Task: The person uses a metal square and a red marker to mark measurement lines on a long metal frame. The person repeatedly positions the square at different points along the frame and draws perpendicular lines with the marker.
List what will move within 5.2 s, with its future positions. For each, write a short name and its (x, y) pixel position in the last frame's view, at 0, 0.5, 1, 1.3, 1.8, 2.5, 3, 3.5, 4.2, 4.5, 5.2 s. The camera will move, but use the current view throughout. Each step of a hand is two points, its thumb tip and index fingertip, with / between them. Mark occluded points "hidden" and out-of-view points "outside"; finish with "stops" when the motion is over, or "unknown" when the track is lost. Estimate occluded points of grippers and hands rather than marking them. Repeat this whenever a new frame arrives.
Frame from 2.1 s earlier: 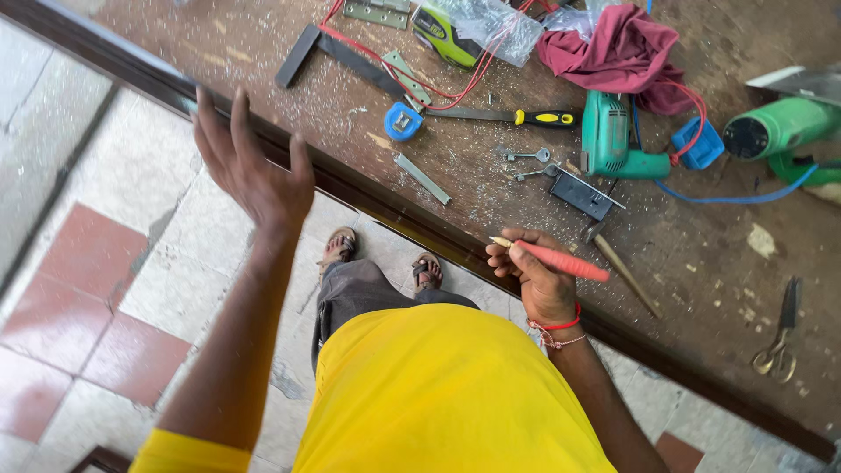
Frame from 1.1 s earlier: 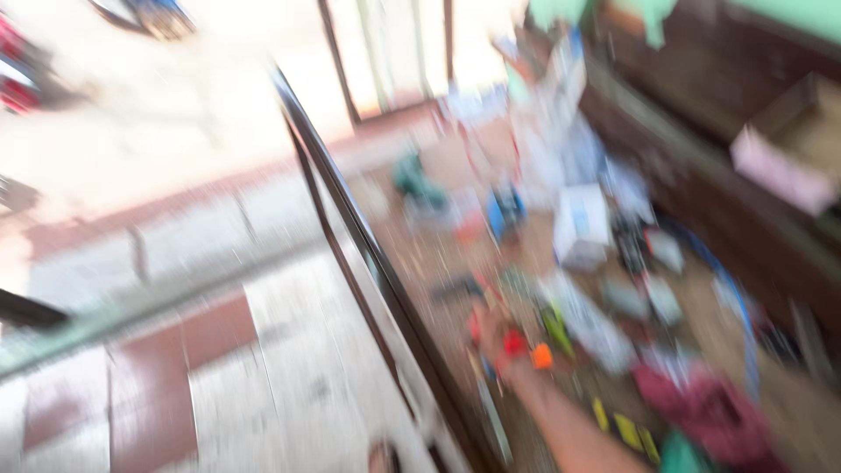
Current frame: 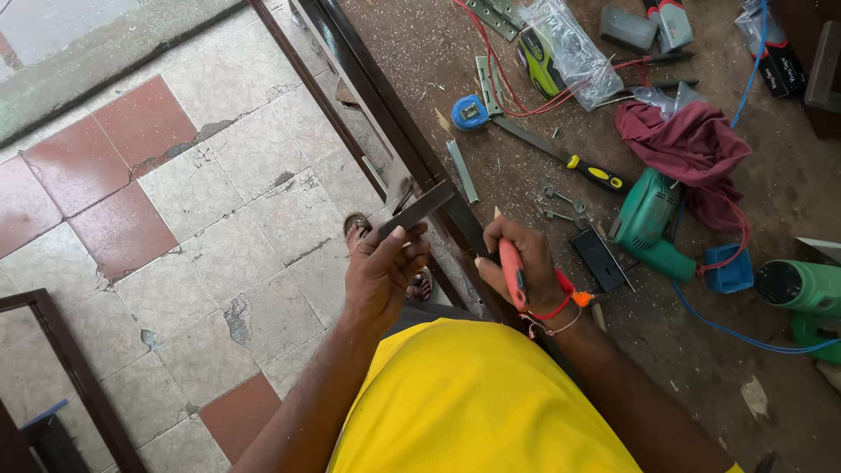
red marker: (511, 269) (593, 251) (519, 290) (521, 289) (536, 284) (508, 293) (503, 296) (556, 301) (548, 297) (538, 287) (540, 277)
L-shaped metal try square: (427, 206) (434, 221) (446, 230) (441, 236) (436, 205) (471, 244) (470, 245) (450, 245) (448, 257) stops
left hand: (401, 232)/(410, 224) (445, 265)/(441, 220) (476, 272)/(467, 249) (472, 259)/(450, 261) (462, 240)/(461, 227) (455, 235)/(465, 217) (449, 229)/(465, 211) (455, 231)/(468, 220) stops
right hand: (478, 259)/(493, 244) (552, 219)/(569, 217) (490, 267)/(504, 248) (492, 267)/(501, 249) (504, 262)/(511, 245) (483, 264)/(496, 253) (481, 269)/(490, 260) (534, 271)/(523, 252) (514, 274)/(511, 263) (502, 273)/(501, 264) (500, 276)/(497, 270)

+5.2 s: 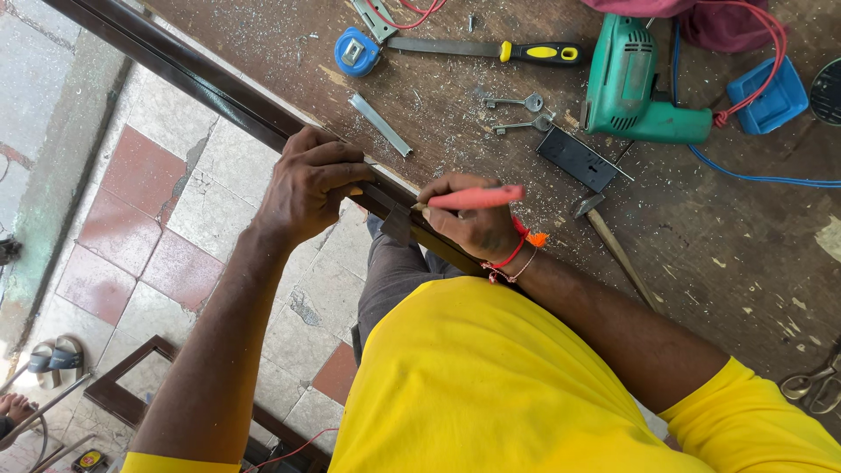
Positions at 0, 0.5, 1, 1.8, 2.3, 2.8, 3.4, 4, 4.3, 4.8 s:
red marker: (472, 198) (467, 193) (467, 199) (489, 201) (456, 261) (444, 261) (469, 246) (475, 238) (538, 161) (479, 158)
L-shaped metal try square: (392, 210) (391, 209) (391, 210) (391, 210) (391, 208) (394, 208) (396, 203) (391, 220) (467, 146) (392, 184)
left hand: (365, 188)/(374, 171) (364, 188)/(374, 171) (364, 188)/(373, 172) (363, 189)/(371, 172) (369, 187)/(372, 173) (368, 187)/(373, 170) (367, 183)/(373, 169) (407, 262)/(397, 237) (373, 246)/(371, 234) (372, 226)/(336, 202)
right hand: (428, 215)/(425, 209) (420, 203)/(427, 207) (417, 199)/(436, 208) (432, 207)/(445, 203) (422, 247)/(432, 233) (411, 247)/(421, 232) (428, 234)/(437, 223) (433, 231)/(441, 206) (480, 164)/(496, 146) (433, 166)/(423, 157)

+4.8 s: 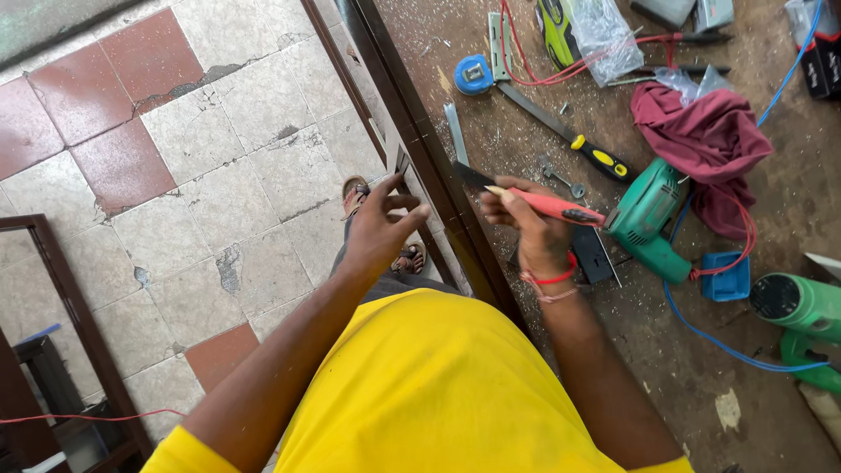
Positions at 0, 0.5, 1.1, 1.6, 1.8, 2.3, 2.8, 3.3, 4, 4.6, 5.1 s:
red marker: (548, 205) (527, 219) (523, 228) (520, 234) (521, 232) (520, 222) (488, 149) (483, 136) (493, 159) (523, 223) (517, 199)
left hand: (425, 211)/(398, 178) (438, 204)/(408, 163) (440, 206)/(408, 163) (441, 205)/(408, 165) (442, 205)/(408, 165) stops
right hand: (510, 191)/(502, 181) (483, 213)/(479, 204) (482, 224)/(477, 209) (478, 225)/(476, 211) (480, 221)/(477, 209) (478, 212)/(475, 202) (446, 147)/(445, 142) (439, 132)/(439, 127) (449, 155)/(449, 151) (478, 213)/(476, 205) (474, 191)/(469, 185)

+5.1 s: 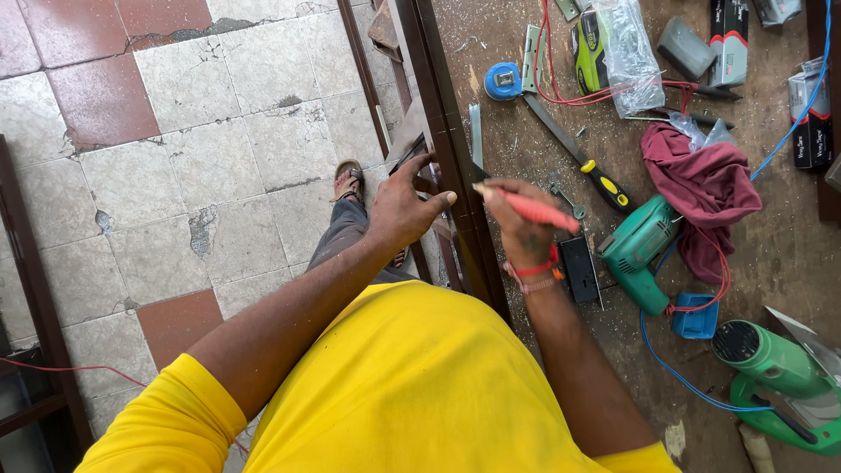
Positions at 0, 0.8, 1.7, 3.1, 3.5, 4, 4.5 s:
red marker: (531, 209) (512, 142) (520, 190) (518, 170) (515, 161) (513, 153) (510, 155)
right hand: (491, 194)/(485, 187) (469, 130)/(468, 124) (478, 175)/(476, 172) (476, 159)/(473, 155) (476, 148)/(473, 146) (472, 141)/(471, 136) (469, 143)/(469, 137)

